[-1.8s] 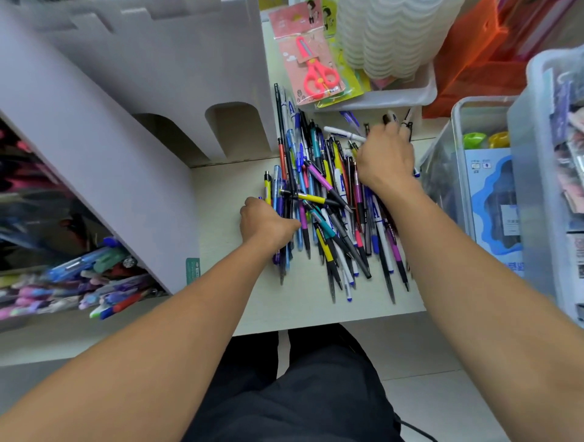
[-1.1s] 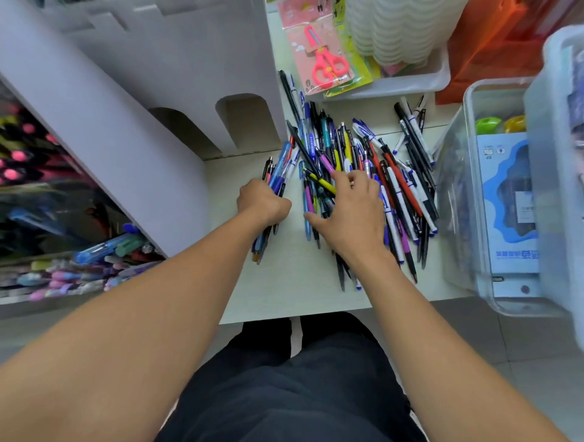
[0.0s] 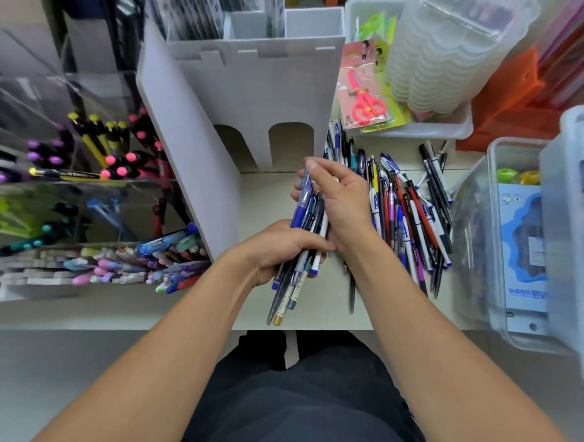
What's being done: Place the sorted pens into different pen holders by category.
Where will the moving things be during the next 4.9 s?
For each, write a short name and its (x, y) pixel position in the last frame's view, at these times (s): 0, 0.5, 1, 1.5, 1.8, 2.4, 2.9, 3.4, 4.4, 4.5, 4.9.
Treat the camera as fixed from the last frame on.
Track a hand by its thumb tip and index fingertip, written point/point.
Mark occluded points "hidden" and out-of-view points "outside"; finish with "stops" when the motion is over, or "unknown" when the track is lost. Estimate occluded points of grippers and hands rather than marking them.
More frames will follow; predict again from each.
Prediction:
bunch of assorted pens: (297, 246) (283, 238) (47, 285) (14, 251) (23, 267) (6, 290) (5, 299) outside outside outside outside
dark blue pen: (299, 214) (276, 202) outside outside outside (140, 228) (150, 231) stops
white pen with blue clip: (320, 239) (303, 205) (24, 247) outside (6, 201) (19, 245) (32, 249) outside outside outside outside
grey and black gel pen: hidden hidden hidden hidden hidden (4, 277) (6, 265) outside outside outside outside
amber gel pen: (285, 301) (271, 297) (110, 326) (75, 339) (56, 346) (21, 359) (11, 378) outside outside outside outside
left hand: (332, 249)/(329, 246) (318, 230)/(311, 218) (43, 232)/(63, 229) (44, 249)/(20, 216) (60, 265)/(31, 230) (39, 268)/(36, 248) (53, 282)/(44, 276) outside outside outside outside
right hand: (307, 167)/(303, 165) (348, 146)/(329, 143) outside outside outside (161, 222)/(153, 217) (72, 191)/(79, 201) outside outside outside outside

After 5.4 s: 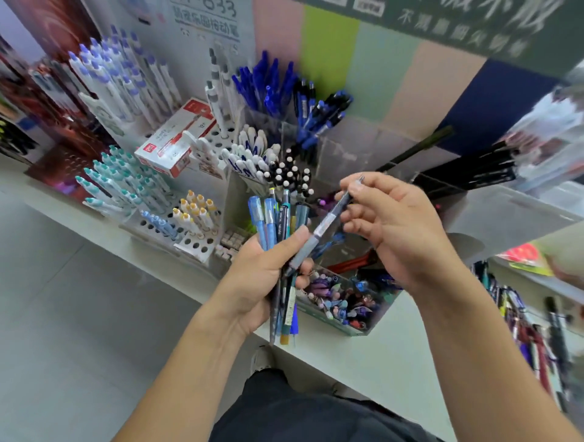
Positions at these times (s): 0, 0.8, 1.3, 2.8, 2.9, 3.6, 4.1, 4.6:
bunch of assorted pens: (279, 264) (313, 263) (265, 267) (301, 283) (306, 282) (299, 276) (318, 266) (314, 267)
grey and black gel pen: (321, 230) (434, 243) (442, 273) (457, 250) (428, 302) (484, 274) (482, 249) (481, 227)
slate blue gel pen: (299, 223) (341, 250) (372, 209) hidden hidden hidden hidden hidden
amber gel pen: (288, 314) (323, 278) (280, 284) (313, 297) (323, 298) (410, 239) (390, 272) (368, 279)
royal blue ballpoint pen: (294, 321) hidden hidden (306, 337) (311, 341) (312, 299) (336, 287) (340, 272)
teal mechanical pencil: (284, 219) (327, 223) (275, 229) (320, 253) (331, 254) (314, 237) (331, 230) (326, 238)
yellow mechanical pencil: hidden hidden hidden (305, 231) (313, 229) (304, 232) (320, 226) (318, 228)
left hand: (314, 231)/(312, 232) (358, 250)/(345, 235) (301, 240)/(295, 242) (339, 275)/(340, 255) (346, 282)/(343, 262) (325, 254)/(335, 244) (343, 249)/(349, 237) (343, 251)/(340, 241)
right hand: (350, 188)/(340, 190) (433, 184)/(410, 188) (426, 175)/(406, 177) (405, 231)/(397, 248) (363, 248)/(362, 259) (439, 249)/(437, 245) (398, 274)/(392, 265) (420, 218)/(421, 228)

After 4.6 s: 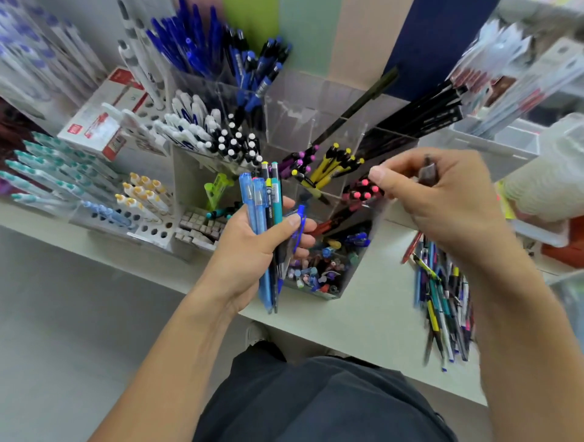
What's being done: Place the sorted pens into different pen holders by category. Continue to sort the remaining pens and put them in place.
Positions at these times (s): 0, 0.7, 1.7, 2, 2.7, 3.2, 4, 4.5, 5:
bunch of assorted pens: (269, 237) (235, 219) (188, 204) (223, 221) (202, 265) (198, 260) (262, 234) (232, 240) (283, 180)
grey and black gel pen: (428, 173) (338, 221) (231, 1) (349, 182) (316, 228) (297, 254) (359, 166) (389, 193) (459, 177)
royal blue ballpoint pen: (296, 239) (262, 240) (205, 36) (195, 42) hidden hidden hidden hidden hidden
teal mechanical pencil: (276, 205) (242, 177) (206, 156) (285, 160) (241, 197) (218, 208) hidden hidden hidden
yellow mechanical pencil: (268, 196) (233, 165) (194, 160) (241, 172) (218, 218) (233, 216) (319, 168) hidden hidden
slim black pen: hidden hidden (198, 227) (232, 239) (208, 271) (206, 258) (282, 219) (363, 156) (399, 130)
pink mechanical pencil: hidden hidden hidden hidden hidden hidden (277, 201) (245, 204) (296, 156)
left hand: (297, 217)/(293, 207) (269, 200)/(267, 184) (205, 177)/(214, 161) (248, 194)/(259, 185) (220, 234)/(222, 226) (222, 233)/(230, 223) (284, 214)/(293, 198) (247, 205)/(264, 199) (321, 160)/(323, 166)
right hand: (369, 172)/(370, 183) (276, 192)/(278, 200) (204, 10)/(214, 16) (308, 120)/(304, 139) (245, 185)/(249, 181) (252, 194)/(237, 206) (313, 157)/(316, 173) (411, 73)/(397, 97) (496, 63)/(475, 83)

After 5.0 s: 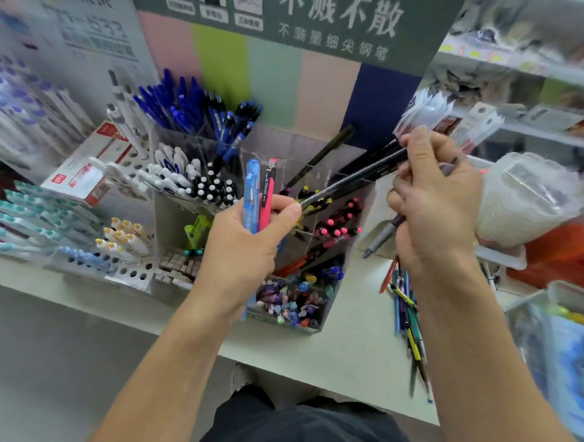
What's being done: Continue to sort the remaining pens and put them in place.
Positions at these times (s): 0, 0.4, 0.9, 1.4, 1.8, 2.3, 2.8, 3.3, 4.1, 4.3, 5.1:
bunch of assorted pens: (255, 223) (265, 257) (244, 261) (207, 253) (178, 258) (180, 270) (195, 266) (219, 267) (228, 282) (239, 282) (280, 276)
grey and black gel pen: (401, 219) (416, 151) (371, 203) (310, 205) (280, 205) (286, 109) (265, 138) stops
slim black pen: (354, 178) (378, 166) hidden hidden hidden hidden hidden hidden hidden hidden hidden
pink mechanical pencil: (266, 202) (276, 223) (258, 225) (218, 221) (182, 224) (190, 236) (207, 216) (276, 204) (370, 208) (361, 212) (344, 218)
left hand: (288, 205)/(292, 210) (275, 204)/(304, 218) (271, 217)/(287, 219) (256, 237)/(252, 225) (223, 232)/(217, 222) (179, 223)/(220, 223) (209, 228)/(232, 213) (240, 232)/(259, 224) (239, 239)/(260, 243) (240, 240)/(261, 248) (287, 243)/(299, 244)
right hand: (422, 127)/(408, 142) (381, 135)/(379, 134) (440, 126)/(425, 158) (321, 167)/(321, 182) (294, 196)/(280, 178) (313, 85)/(306, 83) (295, 121)/(295, 98) (293, 170)/(284, 176) (400, 191)/(409, 180) (397, 205)/(407, 187) (345, 209)/(348, 206)

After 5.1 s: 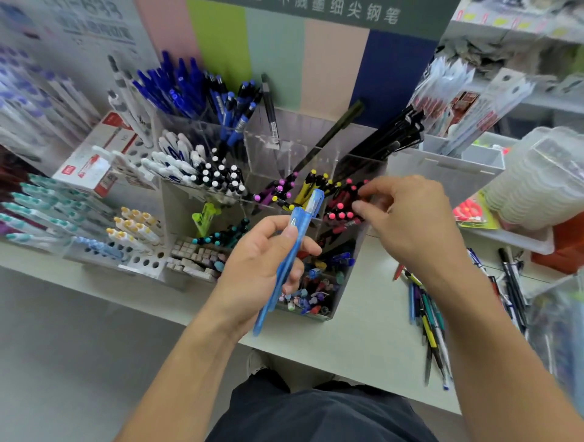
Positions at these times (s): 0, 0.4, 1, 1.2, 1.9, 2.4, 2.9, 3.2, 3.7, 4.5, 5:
bunch of assorted pens: (287, 262) (309, 243) (306, 230) (354, 221) (322, 262) (321, 257) stops
grey and black gel pen: (271, 118) (271, 118) (271, 118) (271, 118) (271, 118) (271, 118) (277, 110) (278, 139) (281, 129) hidden hidden
left hand: (294, 228)/(307, 230) (313, 249)/(312, 243) (298, 242)/(303, 223) (277, 243)/(267, 218) (284, 264)/(300, 257) (267, 226)/(275, 221) (210, 219)/(215, 218) (233, 216)/(236, 214) (281, 214)/(280, 221) (422, 277)/(401, 276) (403, 265)/(373, 263)
right hand: (355, 192)/(358, 190) (324, 219)/(321, 221) (323, 214)/(319, 202) (367, 207)/(368, 205) (321, 254)/(335, 271) (304, 191)/(307, 200) (289, 111)/(292, 114) (291, 128)/(279, 109) (387, 165)/(381, 168) (425, 344)/(445, 330) (411, 304)/(428, 300)

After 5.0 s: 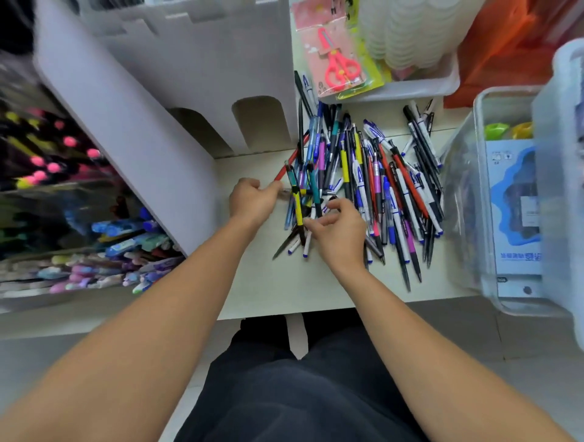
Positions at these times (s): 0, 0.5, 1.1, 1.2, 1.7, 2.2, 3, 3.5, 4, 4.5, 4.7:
bunch of white, blue and yellow pens: (303, 219) (310, 217) (295, 207) (297, 204) (290, 199) (266, 216) (253, 226) (270, 214) (268, 200) (206, 201) (37, 223)
grey pen with black cap: hidden (348, 206) (332, 203) (334, 202) (329, 220) (333, 201) (338, 230) stops
left hand: (285, 178)/(263, 185) (322, 197)/(270, 169) (310, 231)/(264, 192) (307, 230)/(268, 194) (280, 211)/(270, 188) (260, 232)/(261, 229) (256, 250)/(258, 242) (267, 238)/(273, 229) (282, 224)/(288, 209) (255, 205)/(248, 184) (124, 206)/(95, 191)
right hand: (305, 219)/(325, 206) (313, 234)/(336, 241) (326, 222)/(317, 225) (343, 217)/(330, 217) (327, 231)/(329, 233) (330, 211)/(326, 217) (266, 145)/(275, 127) (304, 140)/(303, 125) (296, 142)/(280, 138) (261, 92)/(243, 85) (11, 109)/(30, 86)

